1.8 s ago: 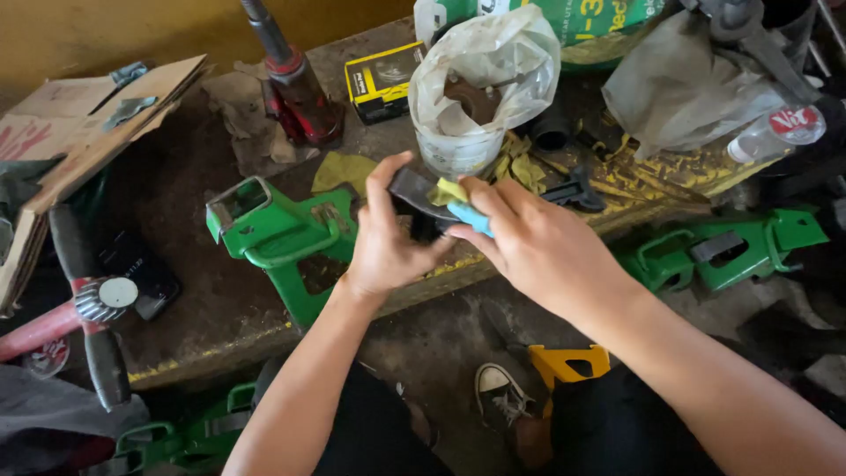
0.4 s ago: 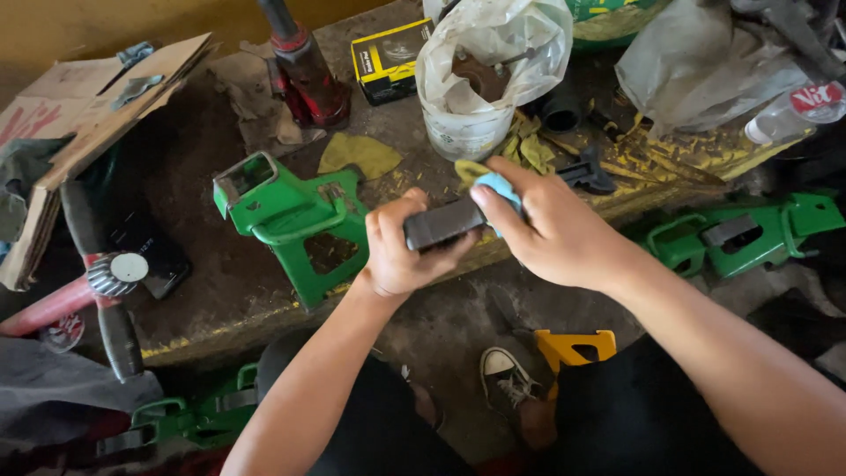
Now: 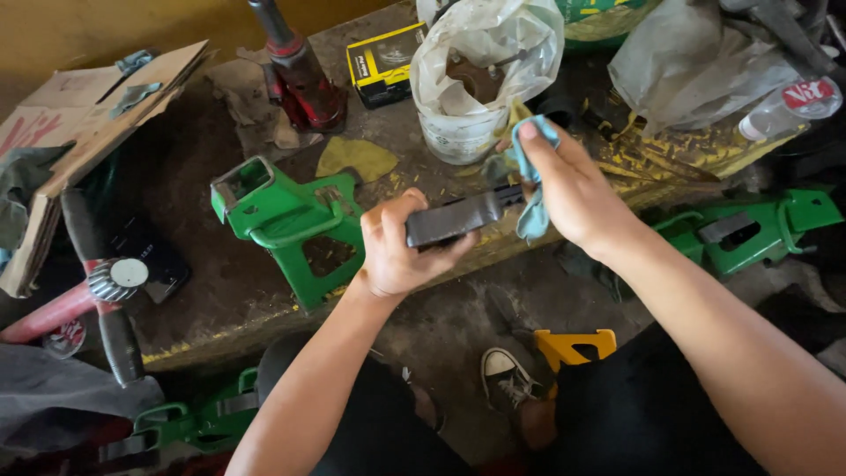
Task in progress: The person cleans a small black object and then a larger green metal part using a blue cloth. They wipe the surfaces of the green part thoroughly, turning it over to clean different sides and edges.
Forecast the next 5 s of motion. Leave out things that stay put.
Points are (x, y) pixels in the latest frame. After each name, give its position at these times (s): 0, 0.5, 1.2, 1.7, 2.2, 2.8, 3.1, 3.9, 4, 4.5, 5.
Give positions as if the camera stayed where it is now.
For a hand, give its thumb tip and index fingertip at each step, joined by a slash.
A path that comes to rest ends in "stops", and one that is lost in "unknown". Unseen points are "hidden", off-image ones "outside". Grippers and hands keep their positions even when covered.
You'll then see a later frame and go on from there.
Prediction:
black toothed ratchet bar: (460, 216) (462, 225) (466, 214) (455, 216) (431, 218) (438, 192) (464, 206) (437, 240) (445, 231) (439, 209) (446, 217)
blue and yellow cloth: (531, 172) (515, 208) (542, 160) (496, 177) (459, 196) (458, 209) (496, 230) (430, 181) (440, 171) (438, 160) (445, 187)
left hand: (475, 229)/(420, 199) (483, 240)/(429, 205) (484, 240)/(433, 203) (486, 237)/(432, 197) (471, 232)/(416, 191) (445, 205)/(442, 181) (418, 176)/(445, 191) (332, 173)/(403, 133) (398, 261)/(393, 142) (436, 210)/(430, 158) (420, 209)/(419, 155)
right hand: (530, 124)/(506, 156) (483, 192)/(527, 246) (550, 125)/(523, 172) (478, 195)/(472, 190) (465, 188)/(445, 168) (456, 187)/(482, 195) (491, 190)/(519, 211) (420, 174)/(444, 176) (436, 153)/(465, 165) (468, 156)/(441, 164) (475, 191)/(441, 172)

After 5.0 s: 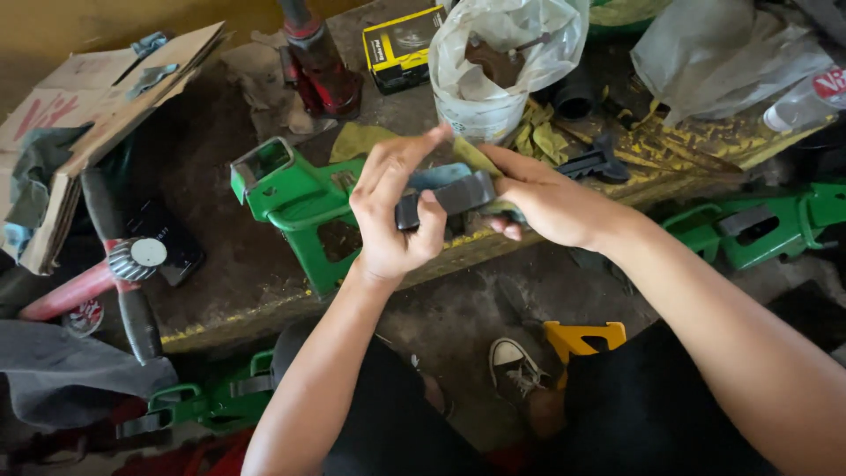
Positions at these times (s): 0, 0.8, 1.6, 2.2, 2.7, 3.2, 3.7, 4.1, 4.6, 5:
black toothed ratchet bar: (456, 201) (441, 179) (443, 192) (421, 191) (396, 212) (373, 223) (362, 235) (388, 208) (421, 187) (413, 164)
blue and yellow cloth: (456, 172) (480, 169) (490, 197) (454, 194) (466, 224) (476, 239) (474, 211) (453, 223) (472, 198) (447, 166)
left hand: (431, 192)/(432, 136) (425, 182)/(434, 148) (438, 194)/(445, 163) (419, 185)/(425, 159) (391, 204)/(408, 160) (286, 223)/(327, 179) (298, 205)/(345, 168) (316, 151)/(359, 148) (388, 142)/(392, 135) (461, 229)/(453, 216)
right hand: (487, 176)/(452, 156) (479, 180)/(460, 160) (504, 173)/(467, 138) (465, 191)/(450, 156) (469, 212)/(459, 199) (459, 192)/(485, 240) (459, 201)/(504, 232) (433, 258)/(451, 223) (447, 211)/(457, 193) (439, 203)/(444, 190)

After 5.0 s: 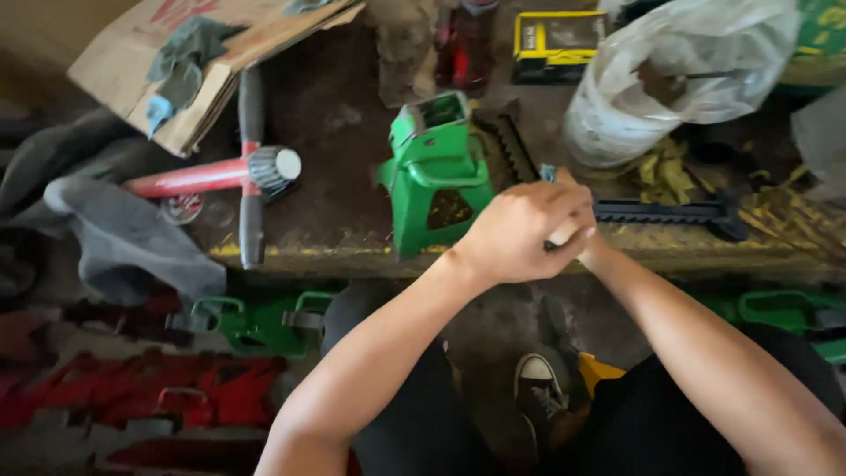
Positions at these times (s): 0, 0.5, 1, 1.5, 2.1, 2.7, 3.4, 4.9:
black toothed ratchet bar: (521, 161) (498, 169) (467, 272) stops
blue and yellow cloth: (547, 173) (527, 150) (500, 121) (485, 85) (445, 111) (427, 114) (470, 139) (399, 161)
green metal jack stand base: (438, 169) (438, 169) (438, 169) (426, 172) (407, 171) (422, 178) (430, 172) (425, 180)
left hand: (586, 237)/(583, 221) (558, 248)/(555, 224) (453, 189)/(443, 174) (470, 175)/(375, 120) (434, 155)/(346, 123) (406, 167)/(376, 124) (406, 165)/(380, 118) (400, 169)/(384, 125)
right hand: (527, 207)/(534, 196) (513, 203)/(521, 200) (502, 80)/(502, 118) (490, 39)/(484, 46) (432, 92)/(416, 104) (441, 140)/(425, 106) (450, 150)/(476, 136) (435, 179)/(416, 164)

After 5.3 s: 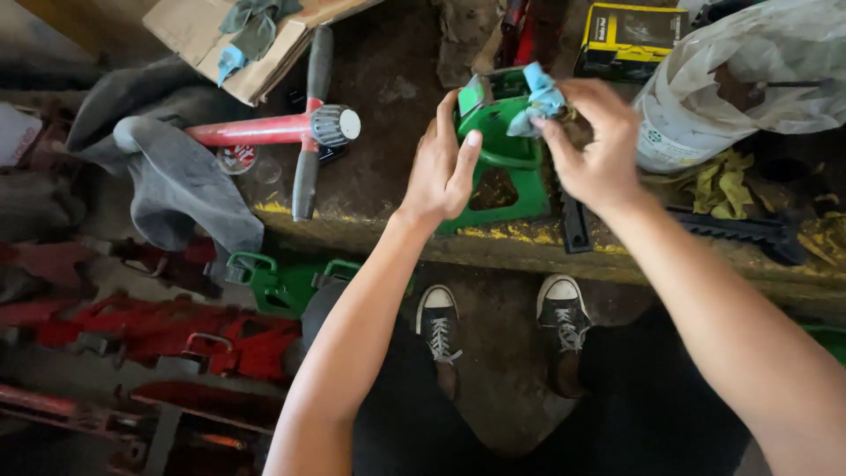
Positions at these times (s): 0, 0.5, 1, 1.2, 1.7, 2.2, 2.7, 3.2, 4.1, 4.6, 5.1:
blue and yellow cloth: (537, 100) (494, 49) (428, 105) (430, 126) (465, 26) (474, 135) (557, 120) (543, 89) (507, 117) (529, 157) (542, 179)
green metal jack stand base: (500, 148) (502, 151) (486, 177) (482, 165) (501, 158) (495, 141) (498, 149) (491, 143) (494, 155) (497, 141) (498, 148)
left hand: (475, 132)/(457, 89) (475, 130)/(453, 89) (520, 195)/(460, 109) (504, 170)/(457, 98) (520, 175)/(454, 85) (486, 159)/(446, 87) (518, 165)/(447, 93) (514, 148)/(442, 87) (502, 157)/(438, 91) (505, 154)/(445, 91) (516, 148)/(453, 88)
right hand: (533, 115)/(540, 102) (523, 44)/(505, 37) (463, 130)/(448, 118) (464, 139)/(450, 124) (488, 46)/(469, 35) (496, 169)/(495, 152) (581, 114)/(581, 119) (529, 119)/(563, 82) (535, 132)/(519, 120) (525, 148)/(523, 124) (539, 229)/(549, 180)

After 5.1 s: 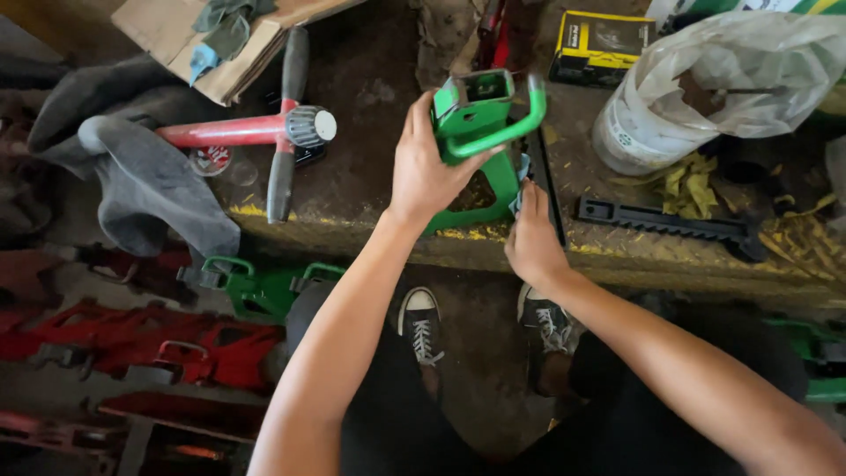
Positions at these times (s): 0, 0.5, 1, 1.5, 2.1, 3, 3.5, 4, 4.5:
blue and yellow cloth: (522, 178) (509, 171) (493, 161) (473, 149) (478, 143) (492, 141) (430, 108) (477, 199) (524, 177)
green metal jack stand base: (478, 145) (477, 144) (481, 146) (461, 189) (452, 188) (455, 189) (460, 196) (452, 191) (460, 191)
left hand: (496, 146)/(435, 86) (504, 135)/(455, 83) (502, 132)/(461, 97) (481, 205)/(474, 178) (487, 212)/(491, 200) (487, 214)/(491, 199) (493, 228)/(496, 220) (483, 221)/(489, 213) (501, 223)/(506, 223)
right hand: (519, 227)/(529, 179) (504, 119)/(492, 103) (488, 125)/(482, 121) (468, 152)/(449, 130) (483, 132)/(485, 107) (494, 140)/(493, 122) (448, 119)/(428, 93) (494, 196)/(458, 175) (534, 192)/(517, 174)

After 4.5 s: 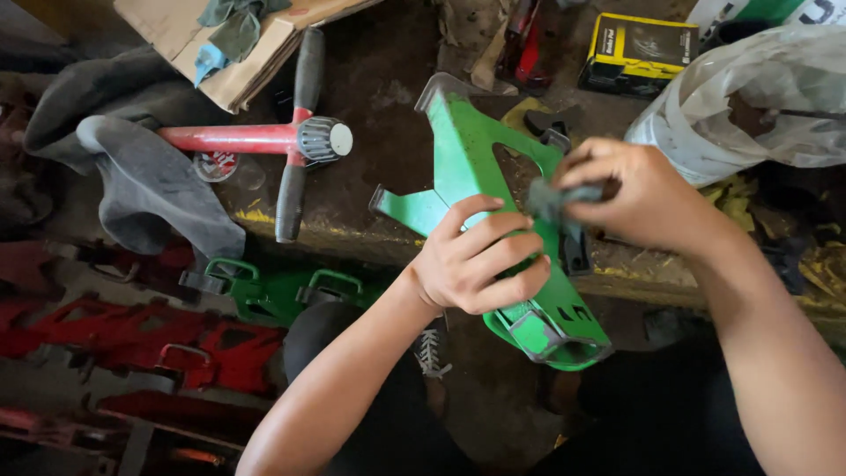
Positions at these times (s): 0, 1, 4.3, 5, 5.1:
blue and yellow cloth: (555, 200) (496, 209) (530, 211) (510, 215) (519, 203)
green metal jack stand base: (489, 222) (510, 236) (494, 213) stops
left hand: (533, 260)/(542, 264) (556, 290)/(574, 292) (529, 258)/(539, 231) (532, 260)/(531, 271) (531, 262)/(534, 274)
right hand: (566, 217)/(548, 196) (520, 215)/(491, 200) outside (536, 235)/(502, 198) (545, 215)/(512, 190)

